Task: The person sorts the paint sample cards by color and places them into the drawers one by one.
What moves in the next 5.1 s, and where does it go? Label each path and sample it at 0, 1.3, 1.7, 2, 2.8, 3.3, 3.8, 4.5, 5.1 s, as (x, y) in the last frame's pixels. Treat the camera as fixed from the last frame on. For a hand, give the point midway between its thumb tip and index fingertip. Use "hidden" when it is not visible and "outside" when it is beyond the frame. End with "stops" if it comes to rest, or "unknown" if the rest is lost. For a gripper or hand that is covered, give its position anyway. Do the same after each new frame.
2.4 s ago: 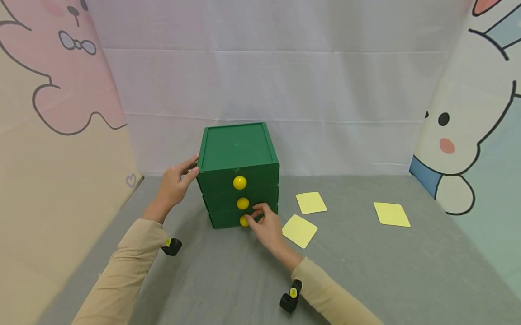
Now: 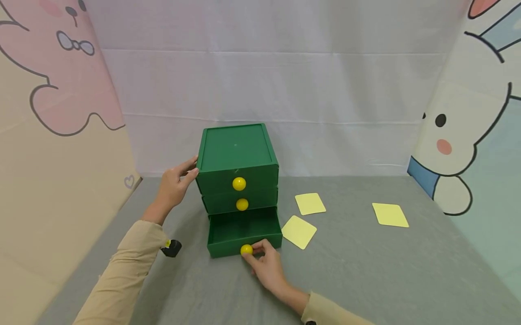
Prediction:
yellow paint sample card: (299, 232) (299, 232) (299, 232) (299, 232) (299, 232) (299, 232) (299, 231) (299, 229) (299, 218)
right hand: (245, 251) (248, 268) (249, 267) (252, 265) (295, 229) (306, 227) (304, 233) (309, 226) (311, 214)

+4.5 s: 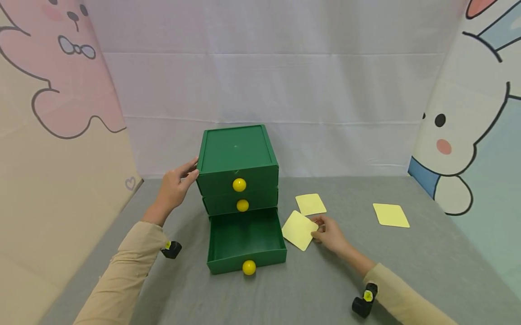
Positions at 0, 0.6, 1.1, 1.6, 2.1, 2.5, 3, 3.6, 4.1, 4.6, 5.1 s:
yellow paint sample card: (300, 230) (300, 219) (293, 211) (267, 217) (238, 236) (229, 241) (229, 245) stops
right hand: (310, 227) (312, 214) (304, 206) (278, 209) (247, 225) (238, 231) (238, 237) (239, 235) (262, 226) (338, 206) (386, 212)

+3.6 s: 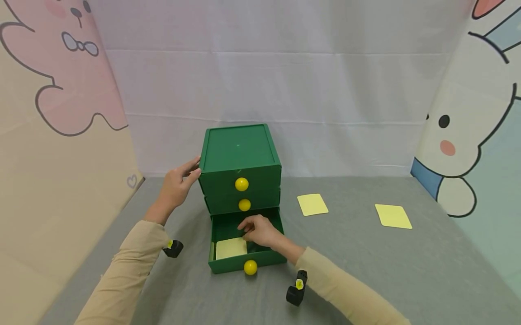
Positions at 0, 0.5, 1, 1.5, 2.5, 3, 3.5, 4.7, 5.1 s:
yellow paint sample card: (393, 216) (393, 216) (393, 216) (393, 216) (393, 215) (384, 215) (361, 210) (287, 209) (266, 223)
right hand: (240, 235) (264, 226) (341, 207) (388, 213) (402, 221) (399, 216) (372, 204) (295, 197) (271, 210)

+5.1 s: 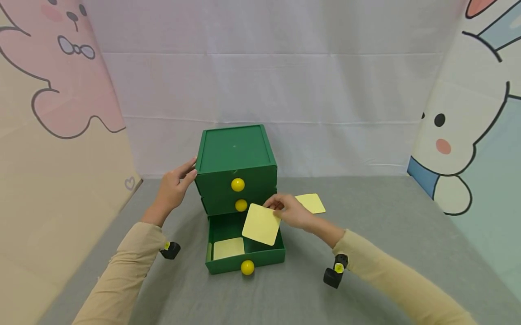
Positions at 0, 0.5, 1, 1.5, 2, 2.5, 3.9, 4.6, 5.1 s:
yellow paint sample card: (261, 224) (248, 236) (242, 242) stops
right hand: (268, 211) (254, 223) (246, 232) (247, 235) (248, 232) (255, 223) (314, 204) stops

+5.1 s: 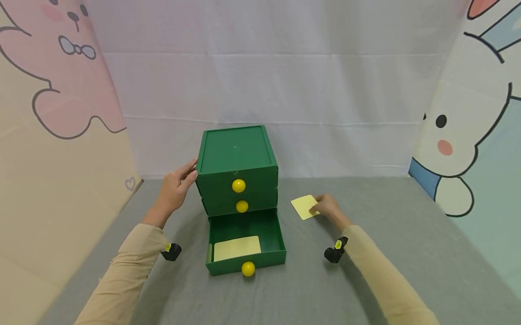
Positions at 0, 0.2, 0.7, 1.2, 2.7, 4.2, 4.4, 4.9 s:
yellow paint sample card: (307, 207) (307, 206) (305, 206) (306, 205) (281, 215) (254, 243) stops
right hand: (313, 206) (313, 211) (312, 214) (318, 202) (295, 205) (263, 233) (263, 232) (265, 225)

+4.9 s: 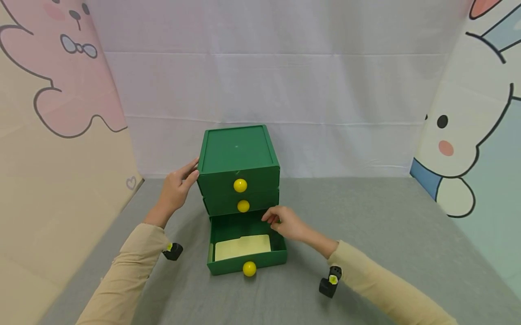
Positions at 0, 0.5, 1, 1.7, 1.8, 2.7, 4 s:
green drawer with yellow knob: (247, 245) (247, 245) (247, 245) (246, 245) (246, 245) (244, 235) (243, 220)
right hand: (266, 225) (277, 224) (265, 262) (251, 269) (250, 269) (246, 248) (245, 223)

